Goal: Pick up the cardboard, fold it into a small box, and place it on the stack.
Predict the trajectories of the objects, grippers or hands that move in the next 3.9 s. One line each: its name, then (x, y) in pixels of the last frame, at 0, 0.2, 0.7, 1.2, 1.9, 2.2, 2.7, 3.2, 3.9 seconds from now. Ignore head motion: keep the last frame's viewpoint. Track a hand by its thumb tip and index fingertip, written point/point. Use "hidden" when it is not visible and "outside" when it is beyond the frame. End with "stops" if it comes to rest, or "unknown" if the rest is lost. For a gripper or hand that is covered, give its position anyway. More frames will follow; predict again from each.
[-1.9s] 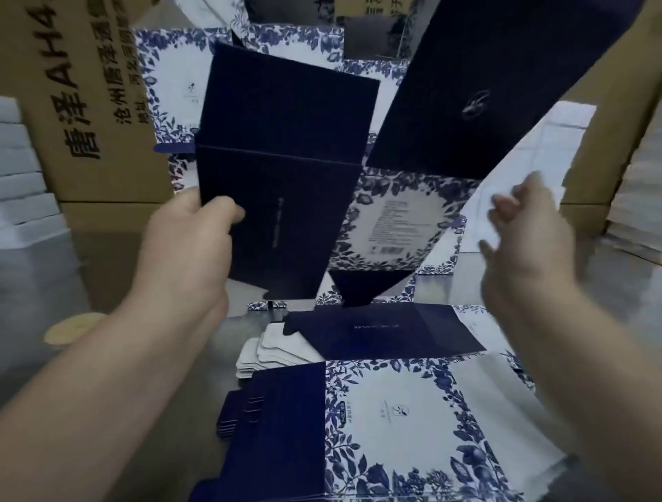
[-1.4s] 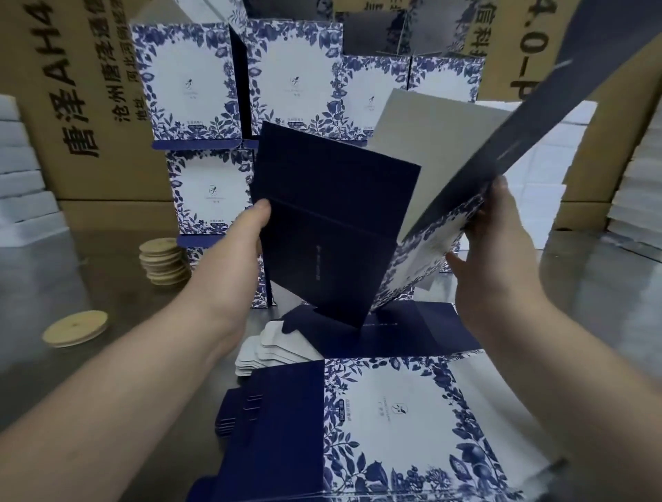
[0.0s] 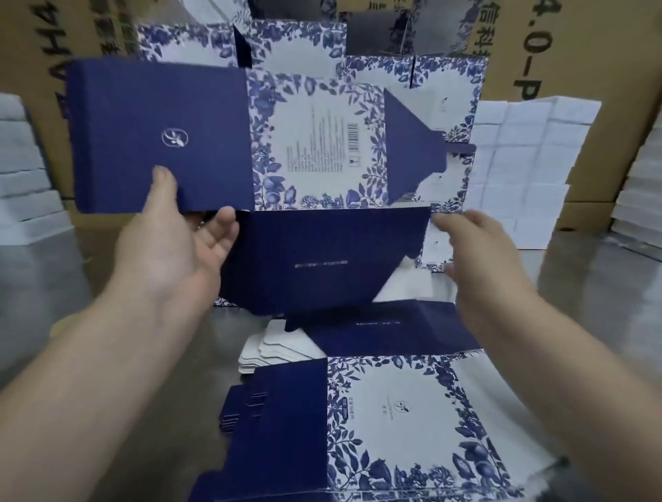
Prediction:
navy and white floral cardboard box: (321, 202) (316, 206) (316, 209) (326, 259) (361, 249) (376, 259) (356, 245) (355, 252) (364, 255)
right hand: (431, 212)/(444, 204) (420, 231)/(426, 235) (415, 224)/(429, 160) (369, 299)/(356, 255) (420, 216)/(431, 229) (401, 241)/(418, 245) (409, 217)/(413, 229) (393, 222)/(437, 243) (384, 234)/(384, 192)

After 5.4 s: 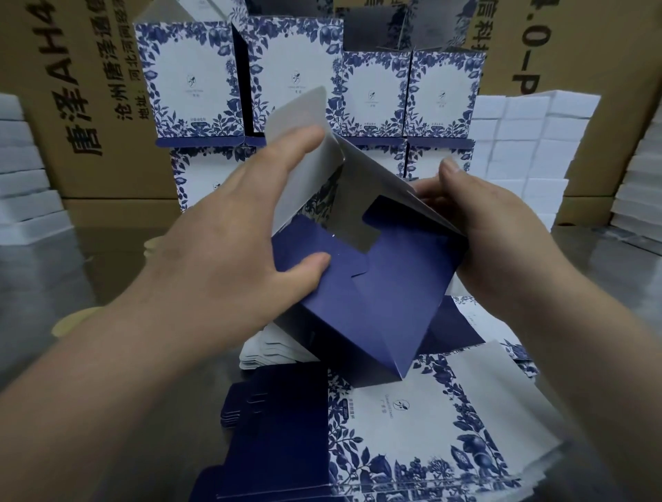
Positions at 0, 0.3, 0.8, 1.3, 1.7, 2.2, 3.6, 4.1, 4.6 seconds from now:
navy and white floral cardboard box: (362, 259) (360, 265) (357, 267) (361, 275) (361, 277) (347, 288) (384, 316) (410, 364) (391, 269)
left hand: (335, 270)/(343, 125) (331, 258)/(362, 159) (319, 204)/(323, 84) (316, 261)/(383, 201) (351, 270)/(319, 255) (330, 280)/(301, 252) (357, 300)/(355, 277) (413, 346)/(458, 242) (353, 228)/(325, 124)
right hand: (422, 159)/(391, 201) (395, 206)/(402, 203) (378, 217)/(393, 206) (383, 220)/(392, 202) (378, 220)/(383, 204) (368, 227)/(364, 207) unknown

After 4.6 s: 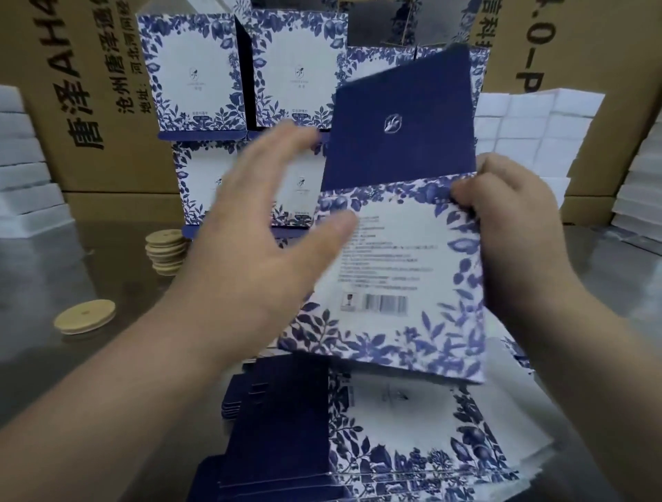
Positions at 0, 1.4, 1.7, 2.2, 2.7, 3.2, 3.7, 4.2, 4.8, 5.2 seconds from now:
navy and white floral cardboard box: (393, 264) (367, 321) (367, 322) (370, 325) (371, 332) (370, 323) (371, 325) (392, 317) (351, 331) (350, 322)
left hand: (357, 221)/(331, 118) (322, 243)/(321, 215) (304, 252)/(344, 266) (410, 299)/(377, 274) (383, 307)/(373, 308) (336, 319)/(363, 281) (338, 309)/(344, 294) (330, 268)/(330, 257) (293, 227)/(288, 262) unknown
right hand: (447, 190)/(461, 204) (400, 221)/(416, 195) (394, 233)/(386, 239) (373, 312)/(350, 267) (367, 319)/(366, 308) (433, 328)/(410, 308) (404, 269)/(415, 284) (455, 240)/(440, 228) (445, 357)/(384, 219) (418, 335)/(389, 214)

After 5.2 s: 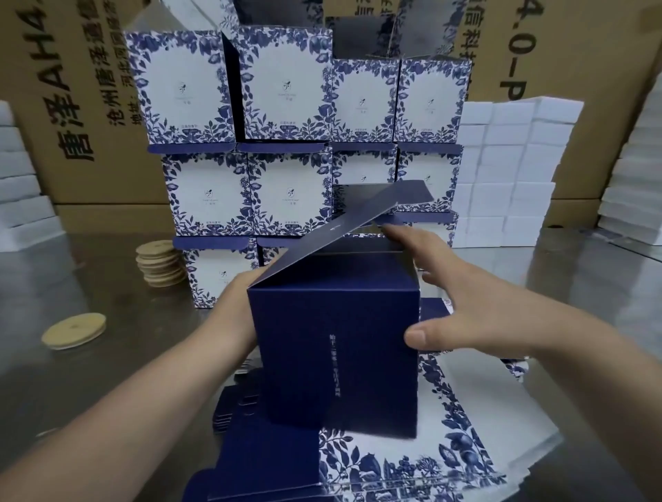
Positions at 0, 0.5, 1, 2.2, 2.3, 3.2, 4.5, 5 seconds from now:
navy and white floral cardboard box: (336, 331) (452, 165) (418, 92) (382, 190) (384, 188) (405, 188) (375, 187) (377, 186)
right hand: (403, 343)/(373, 224) (521, 116)/(519, 42) (424, 42)/outside (448, 179)/(432, 138) (451, 169)/(421, 132) (397, 144)/(402, 134) (357, 141)/(357, 133) (353, 219)/(350, 224)

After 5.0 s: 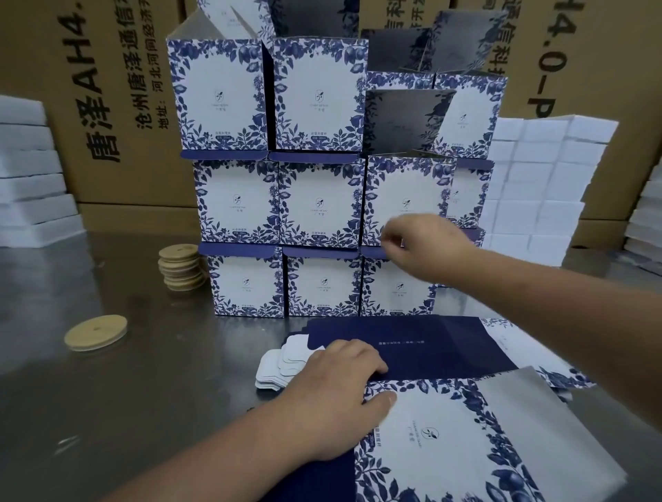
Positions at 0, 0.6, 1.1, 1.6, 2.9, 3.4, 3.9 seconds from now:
navy and white floral cardboard box: (420, 417) (420, 417) (420, 417) (420, 417) (432, 380) (345, 251) (374, 222)
left hand: (398, 384)/(395, 355) (397, 384)/(394, 356) (398, 384)/(395, 355) (397, 383)/(393, 353) (403, 366)/(434, 352) (269, 181)/(293, 159) (250, 168)/(283, 143)
right hand: (384, 233)/(379, 237) (379, 275)/(379, 278) (374, 277)/(371, 279) (368, 318)/(371, 324) (461, 243)/(451, 257) outside (482, 264)/(476, 255)

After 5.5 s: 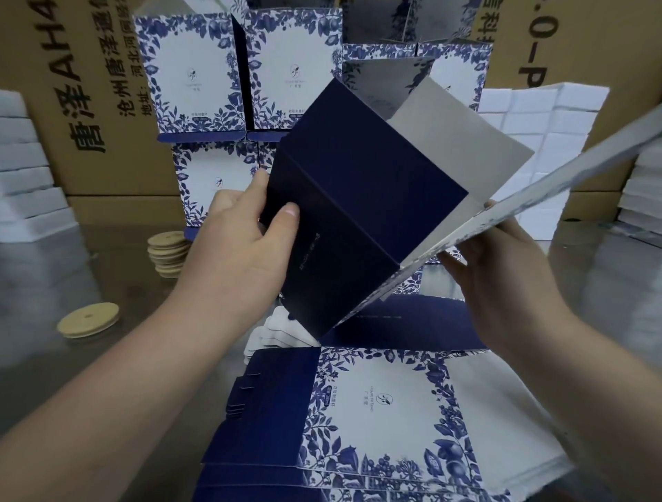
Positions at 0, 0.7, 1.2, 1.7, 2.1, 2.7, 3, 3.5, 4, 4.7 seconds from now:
navy and white floral cardboard box: (378, 228) (386, 220) (371, 216) (374, 229) (383, 231) (388, 224) (404, 218) (404, 198) (409, 201) (411, 208)
left hand: (291, 197)/(298, 178) (392, 323)/(334, 162) (383, 274)/(296, 138) (393, 268)/(305, 153) (406, 274)/(322, 157) (249, 183)/(281, 187) (307, 285)/(324, 260) (323, 254)/(335, 282) (273, 203)/(288, 218) (309, 211)/(322, 226)
right hand: (446, 226)/(450, 204) (451, 228)/(433, 197) (432, 211)/(448, 217) (396, 242)/(418, 218) (389, 245)/(420, 190) (474, 173)/(437, 204) (500, 163)/(448, 205) (506, 166)/(447, 202) (513, 163)/(455, 192) (502, 167)/(443, 198)

